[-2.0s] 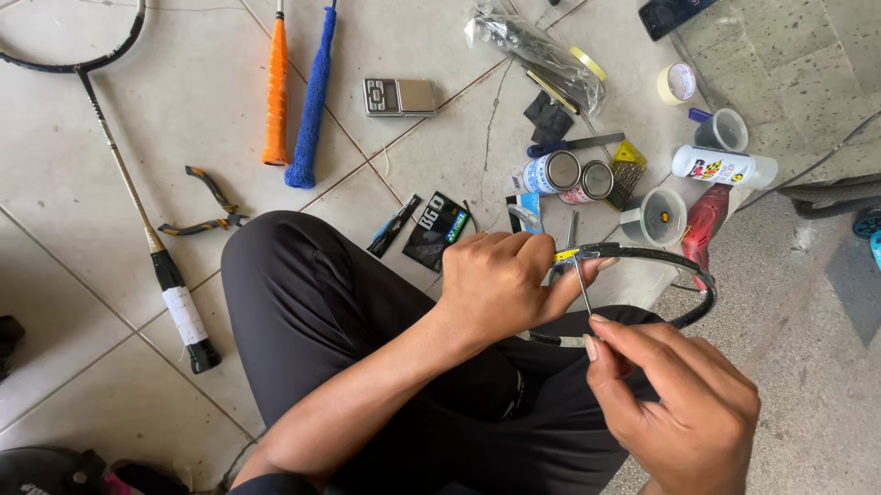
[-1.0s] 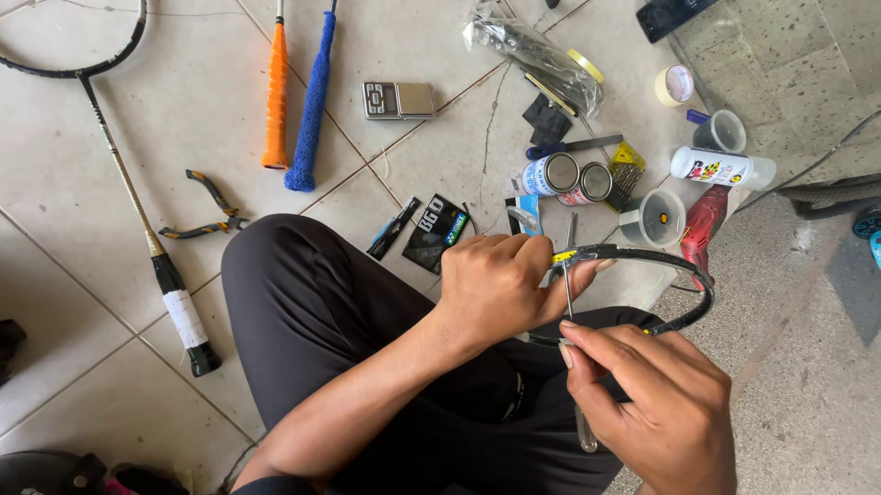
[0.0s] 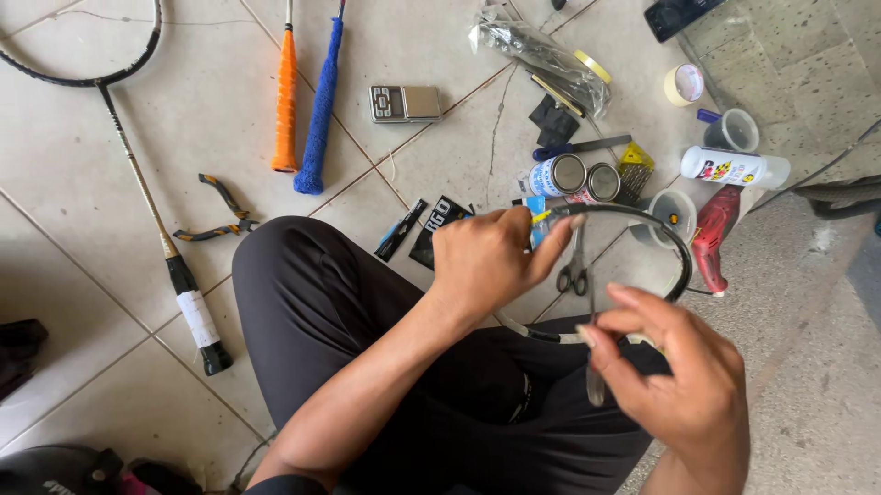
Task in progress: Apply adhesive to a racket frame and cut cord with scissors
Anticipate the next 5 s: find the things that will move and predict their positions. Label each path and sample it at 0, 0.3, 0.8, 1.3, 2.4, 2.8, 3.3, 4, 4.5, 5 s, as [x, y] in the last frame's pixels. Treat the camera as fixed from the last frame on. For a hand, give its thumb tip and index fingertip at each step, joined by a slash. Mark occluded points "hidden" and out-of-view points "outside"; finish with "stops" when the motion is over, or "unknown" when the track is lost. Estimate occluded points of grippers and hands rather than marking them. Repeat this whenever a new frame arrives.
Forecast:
black and yellow unstrung badminton racket: [600, 208] [588, 188] [593, 192] [592, 193] [590, 196] [589, 198] [589, 199] [590, 199] [589, 199] [589, 187]
small thin screwdriver with translucent handle: [593, 337] [599, 255] [577, 246] [566, 242] [564, 245] [566, 250] [575, 249] [575, 247] [563, 248] [600, 282]
left hand: [573, 223]/[511, 247] [556, 201]/[498, 235] [557, 230]/[515, 243] [546, 242]/[517, 244] [546, 246]/[518, 246] [545, 246]/[516, 245] [547, 247]/[516, 247] [549, 247]/[517, 247] [549, 249]/[518, 249] [529, 229]/[501, 240]
right hand: [588, 325]/[615, 286] [591, 258]/[608, 244] [558, 237]/[568, 238] [556, 240]/[559, 235] [553, 244]/[557, 245] [553, 251]/[555, 253] [567, 249]/[570, 245] [567, 244]/[570, 242] [561, 251]/[560, 250] [611, 273]/[621, 274]

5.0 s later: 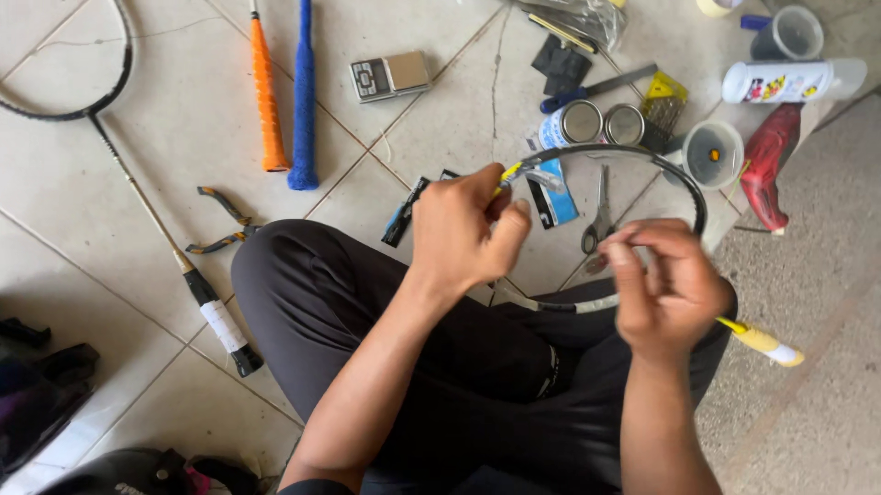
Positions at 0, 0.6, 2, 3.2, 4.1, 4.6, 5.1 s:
black and yellow unstrung badminton racket: [578, 148] [595, 197] [580, 273] [584, 290] [591, 302] [681, 392] [725, 461]
small thin screwdriver with translucent handle: [600, 258] hidden [518, 229] stops
left hand: [515, 207]/[486, 222] [521, 232]/[495, 245] [568, 287]/[508, 278] [584, 301]/[514, 312] [591, 313]/[517, 320] [679, 409]/[578, 381] [719, 457]/[622, 416]
right hand: [621, 241]/[631, 242] [614, 194]/[602, 178] [652, 339]/[632, 311] [610, 305]/[606, 288] [617, 316]/[613, 301] [719, 403]/[726, 383] [763, 485]/[769, 453]

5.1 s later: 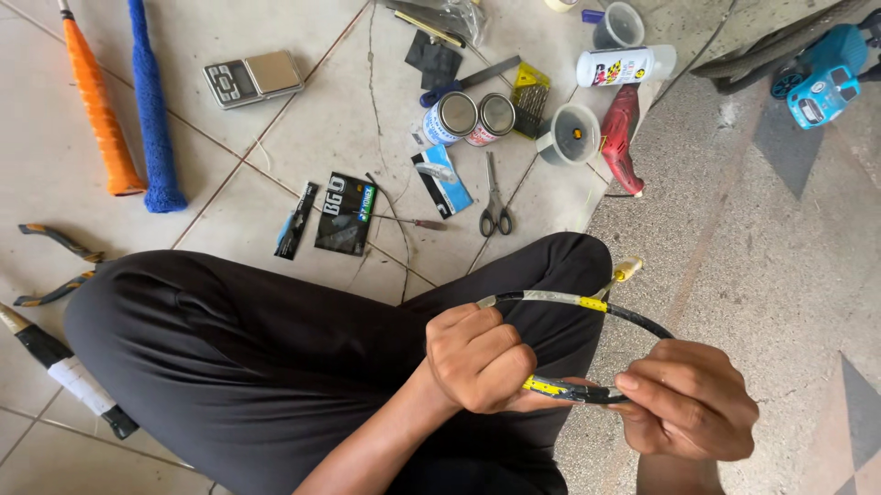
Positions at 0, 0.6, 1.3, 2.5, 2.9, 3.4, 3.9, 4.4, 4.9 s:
black and yellow unstrung badminton racket: [592, 393] [592, 389] [587, 376] [479, 254] [480, 259] [481, 270] [483, 259] stops
left hand: [581, 390]/[505, 375] [584, 398]/[500, 374] [590, 387]/[498, 373] [475, 266]/[419, 284] [480, 272]/[419, 290] [482, 281]/[419, 299] [481, 270]/[420, 288] stops
right hand: [625, 406]/[627, 377] [622, 397]/[624, 370] [613, 383]/[618, 358] [504, 272]/[506, 225] [525, 268]/[511, 227] [549, 274]/[521, 236] [553, 252]/[519, 222] [551, 242]/[518, 216] [550, 242]/[514, 216]

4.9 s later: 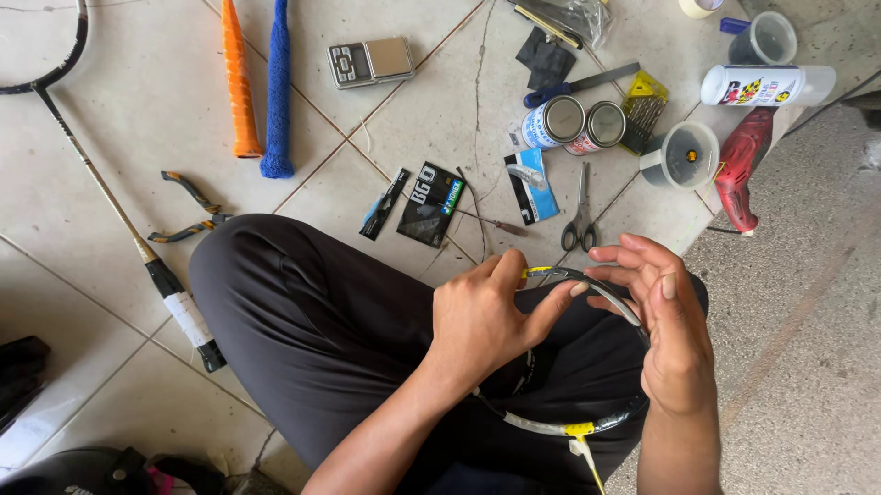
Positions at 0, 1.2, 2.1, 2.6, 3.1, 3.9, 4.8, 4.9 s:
black and yellow unstrung badminton racket: [578, 276] [574, 286] [572, 281] [560, 253] [563, 258] [594, 335] [619, 418] [619, 418]
left hand: [577, 287]/[510, 294] [579, 300]/[523, 252] [579, 302]/[527, 244] [478, 240]/[516, 216] [470, 251]/[516, 219] [486, 405]/[543, 277] outside/[562, 380] outside/[562, 380]
right hand: [667, 280]/[622, 242] [669, 301]/[625, 255] [632, 298]/[613, 250] [618, 249]/[589, 225] [623, 259]/[595, 231] [674, 340]/[639, 295] [711, 378]/[707, 340] [711, 378]/[707, 340]

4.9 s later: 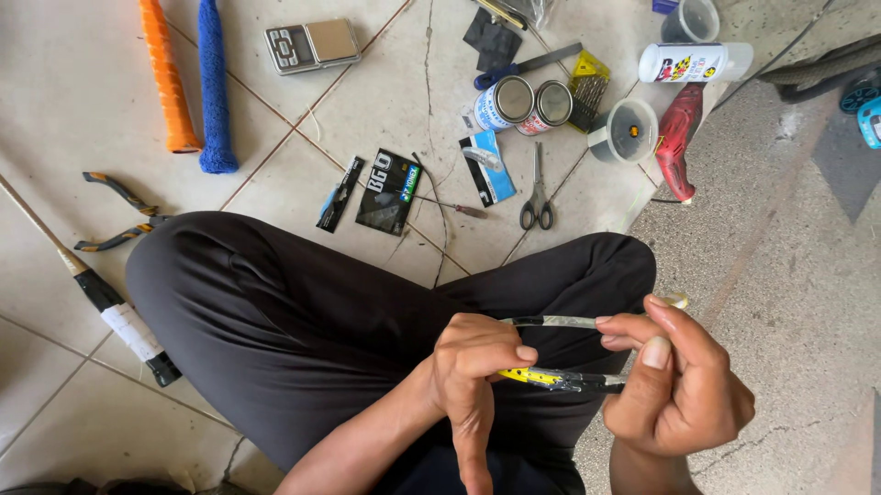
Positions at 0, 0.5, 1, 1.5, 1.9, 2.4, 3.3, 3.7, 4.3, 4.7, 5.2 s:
black and yellow unstrung badminton racket: [585, 382] [580, 379] [573, 371] [541, 302] [493, 223] [491, 220] [490, 254] [466, 398] [467, 407] [472, 397] [497, 290]
left hand: outside/[530, 353] outside/[528, 350] outside/[522, 340] [472, 402]/[491, 254] [385, 236]/[428, 177] [292, 224]/[378, 149] [309, 215]/[407, 161] [319, 255]/[453, 213] [335, 271]/[485, 240] [356, 266]/[498, 249] [358, 209]/[465, 203]
right hand: [663, 335]/[658, 301] [660, 332]/[655, 295] [655, 323]/[648, 286] [616, 252]/[599, 220] [530, 196]/[516, 174] [593, 186]/[522, 177] [549, 301]/[544, 215] [518, 470]/[566, 418] [584, 435]/[560, 376] [520, 461]/[557, 405] [552, 316]/[566, 234]

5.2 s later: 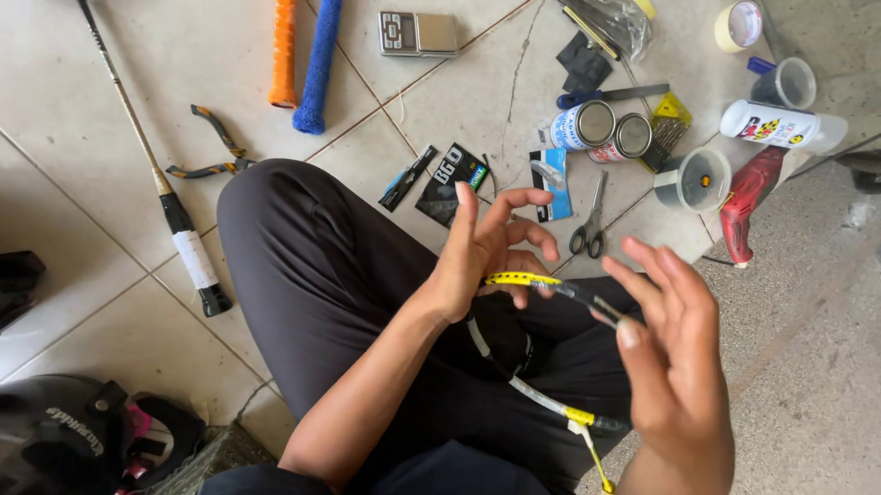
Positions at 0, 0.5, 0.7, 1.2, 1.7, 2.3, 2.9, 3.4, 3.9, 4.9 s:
black and yellow unstrung badminton racket: [575, 293] [578, 239] [581, 240] [587, 216] [580, 207] [584, 206] [596, 225] [595, 227] [590, 230] [593, 237]
left hand: [461, 185]/[553, 206] [429, 175]/[509, 182] [425, 178]/[500, 177] [426, 166]/[487, 162] [425, 177]/[467, 169] [445, 164]/[476, 166] [441, 173]/[484, 175] stops
right hand: [630, 328]/[662, 252] [624, 254]/[611, 199] [626, 249]/[602, 201] [644, 212]/[598, 186] [643, 215]/[597, 181] [680, 201]/[613, 179] [669, 219]/[607, 195] [702, 235]/[621, 208] [691, 245]/[612, 219] [612, 420]/[595, 413]

